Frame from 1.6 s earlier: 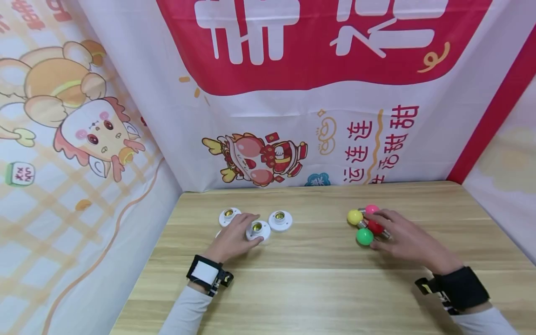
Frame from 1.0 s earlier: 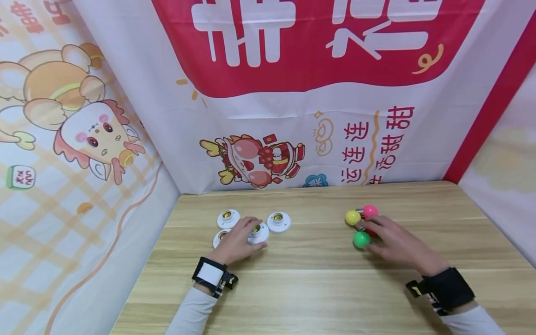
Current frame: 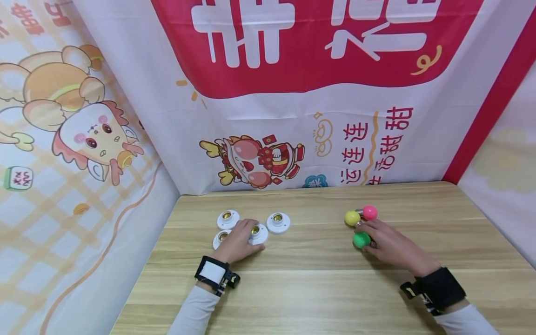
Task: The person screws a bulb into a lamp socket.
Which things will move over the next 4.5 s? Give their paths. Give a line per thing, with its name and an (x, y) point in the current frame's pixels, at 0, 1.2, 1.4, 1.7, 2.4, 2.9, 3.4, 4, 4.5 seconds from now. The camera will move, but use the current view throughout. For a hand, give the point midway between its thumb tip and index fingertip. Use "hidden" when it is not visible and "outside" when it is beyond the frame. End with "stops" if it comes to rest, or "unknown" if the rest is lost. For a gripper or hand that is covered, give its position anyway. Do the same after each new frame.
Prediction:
white lamp socket: (258, 234) (260, 235) (261, 236) (262, 237) (270, 237) (276, 239) (282, 239) (291, 239) (298, 240)
green light bulb: (361, 240) (360, 238) (360, 238) (358, 236) (355, 234) (351, 232) (346, 230) (340, 230) (335, 229)
left hand: (258, 234) (259, 235) (260, 236) (262, 237) (269, 237) (275, 238) (280, 239) (290, 239) (296, 240)
right hand: (354, 238) (352, 238) (351, 238) (350, 238) (345, 236) (341, 234) (337, 232) (331, 232) (326, 232)

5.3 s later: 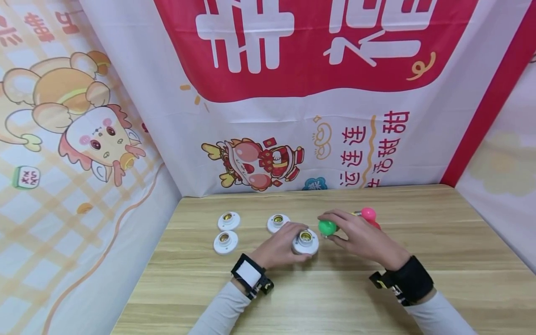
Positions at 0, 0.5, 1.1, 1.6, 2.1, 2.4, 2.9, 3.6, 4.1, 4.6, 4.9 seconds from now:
white lamp socket: (306, 242) (309, 245) (315, 251) stops
green light bulb: (327, 228) (323, 228) (318, 233) (317, 237) stops
left hand: (305, 242) (309, 245) (316, 245) stops
right hand: (319, 230) (315, 231) (311, 236) (310, 239) (311, 238) (310, 236) (312, 240) stops

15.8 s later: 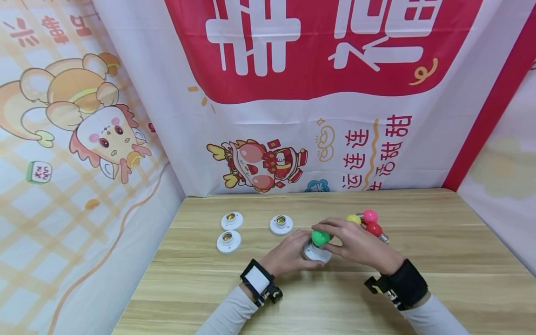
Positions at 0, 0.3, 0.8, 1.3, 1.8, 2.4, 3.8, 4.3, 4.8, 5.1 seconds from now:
white lamp socket: (317, 253) (318, 252) (318, 248) (320, 245) (330, 244) (346, 245) (352, 246) stops
green light bulb: (320, 237) (321, 236) (321, 231) (322, 229) (332, 229) (347, 231) (354, 233) stops
left hand: (319, 247) (320, 246) (323, 243) (322, 242) (327, 240) (340, 242) (333, 240) (302, 228) (283, 219) (282, 219)
right hand: (312, 239) (313, 237) (312, 234) (314, 231) (324, 229) (339, 231) (353, 227) (365, 221) (365, 225) (365, 226)

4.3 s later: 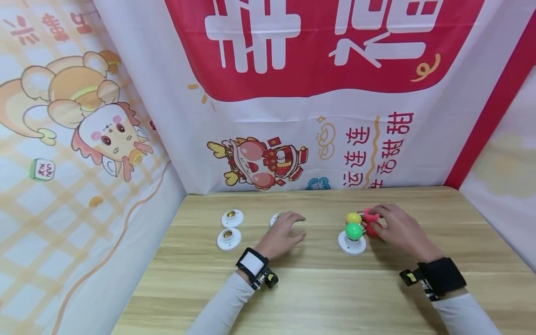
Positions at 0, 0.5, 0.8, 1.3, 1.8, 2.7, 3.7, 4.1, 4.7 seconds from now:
white lamp socket: (276, 220) (276, 220) (283, 222) (283, 223) (283, 223) (283, 225) (290, 227) (295, 229) (301, 231)
red light bulb: (373, 230) (373, 227) (374, 227) (374, 227) (374, 226) (372, 217) (366, 210) (362, 210) (355, 211)
left hand: (302, 226) (283, 217) (282, 217) (281, 222) (281, 224) (282, 226) (290, 229) (294, 230) (299, 232)
right hand: (365, 219) (365, 223) (365, 225) (366, 225) (365, 226) (359, 217) (358, 210) (354, 210) (345, 213)

